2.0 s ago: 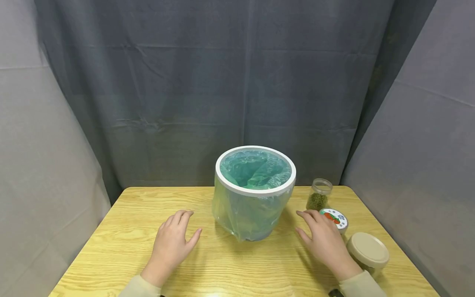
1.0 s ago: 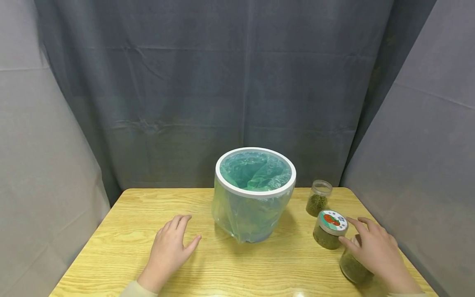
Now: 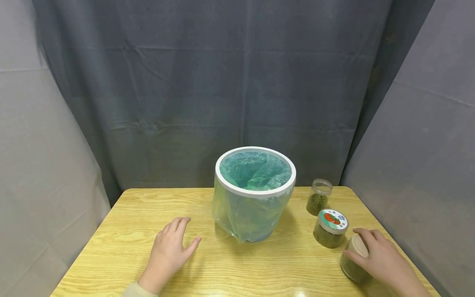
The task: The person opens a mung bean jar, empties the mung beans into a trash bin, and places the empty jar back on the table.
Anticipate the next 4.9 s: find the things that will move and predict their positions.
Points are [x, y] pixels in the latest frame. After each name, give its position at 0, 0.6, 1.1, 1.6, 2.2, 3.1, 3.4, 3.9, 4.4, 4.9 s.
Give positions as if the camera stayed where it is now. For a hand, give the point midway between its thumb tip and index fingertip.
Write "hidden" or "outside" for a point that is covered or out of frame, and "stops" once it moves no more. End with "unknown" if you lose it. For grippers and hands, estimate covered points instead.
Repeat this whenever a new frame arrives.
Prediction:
large clear jar of mung beans: [360, 260] [360, 259] [359, 258] [353, 247] [326, 230] [285, 233] [270, 237] [253, 244] [249, 249] [250, 251]
beige jar lid: [367, 250] [368, 250] [370, 248] [363, 235] [335, 218] [291, 221] [277, 226] [262, 233] [258, 241] [260, 242]
left hand: [203, 226] [203, 227] [203, 226] [209, 219] [214, 215] [234, 218] [242, 223] [253, 233] [263, 244] [264, 247]
right hand: [352, 238] [353, 238] [356, 237] [350, 225] [326, 209] [283, 214] [269, 219] [255, 227] [250, 235] [251, 235]

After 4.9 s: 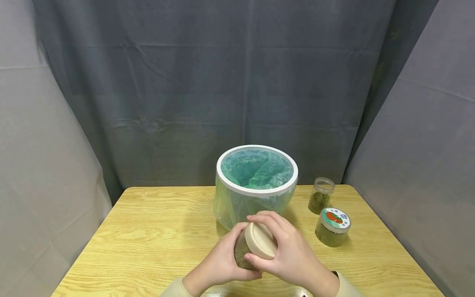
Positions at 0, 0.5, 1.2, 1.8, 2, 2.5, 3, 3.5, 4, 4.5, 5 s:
large clear jar of mung beans: [252, 250] [249, 244] [248, 240] [247, 240] [246, 241] [244, 244] [244, 251] [244, 252] [241, 252] stops
beige jar lid: [262, 241] [265, 234] [268, 230] [269, 230] [268, 231] [264, 232] [264, 235] stops
left hand: [266, 246] [263, 240] [259, 236] [256, 236] [255, 236] [254, 237] [254, 240] [254, 240] [252, 240] stops
right hand: [252, 234] [257, 227] [262, 222] [262, 221] [261, 221] [258, 222] [259, 225] [258, 226] [254, 226] [262, 220] [262, 225]

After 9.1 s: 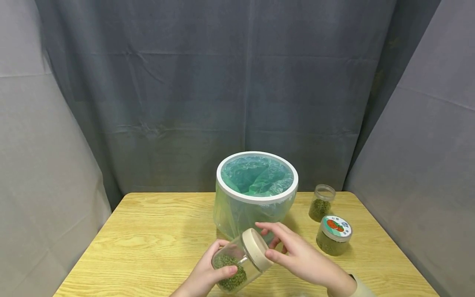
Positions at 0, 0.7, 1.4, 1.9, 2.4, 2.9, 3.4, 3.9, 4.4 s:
right hand: [265, 235] [263, 244] [265, 243] [266, 237] [263, 242] [263, 247] [266, 253] [267, 240] [266, 242]

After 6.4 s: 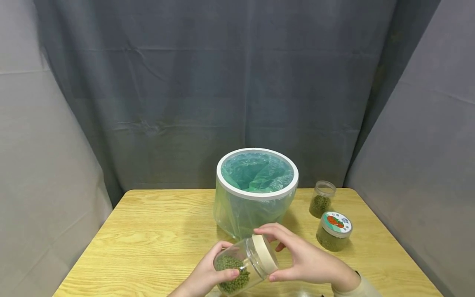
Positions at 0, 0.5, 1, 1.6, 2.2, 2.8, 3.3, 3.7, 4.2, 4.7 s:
large clear jar of mung beans: [240, 266] [238, 263] [233, 256] [229, 254] [225, 251] [224, 252] [223, 252] [222, 252] [221, 252] [218, 250]
beige jar lid: [266, 255] [271, 249] [285, 243] [303, 247] [322, 263] [331, 276] [334, 279] stops
left hand: [246, 255] [243, 253] [237, 249] [232, 247] [229, 247] [227, 246] [226, 245] [225, 245] [224, 246] [222, 242]
right hand: [268, 249] [274, 244] [285, 238] [301, 242] [316, 257] [326, 271] [329, 276] [329, 276] [327, 274] [320, 254]

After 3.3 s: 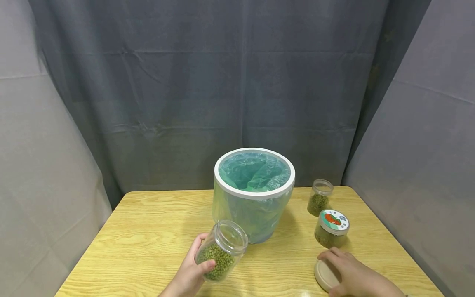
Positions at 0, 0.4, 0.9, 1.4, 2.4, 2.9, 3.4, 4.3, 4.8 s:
large clear jar of mung beans: [221, 251] [220, 251] [219, 251] [216, 249] [203, 233] [196, 224] [192, 214] [189, 195] [189, 192]
left hand: [224, 244] [223, 244] [222, 245] [220, 241] [207, 226] [200, 218] [196, 209] [193, 190] [192, 186]
right hand: [327, 274] [327, 274] [325, 271] [317, 251] [318, 212] [316, 202] [310, 182] [301, 154] [295, 154]

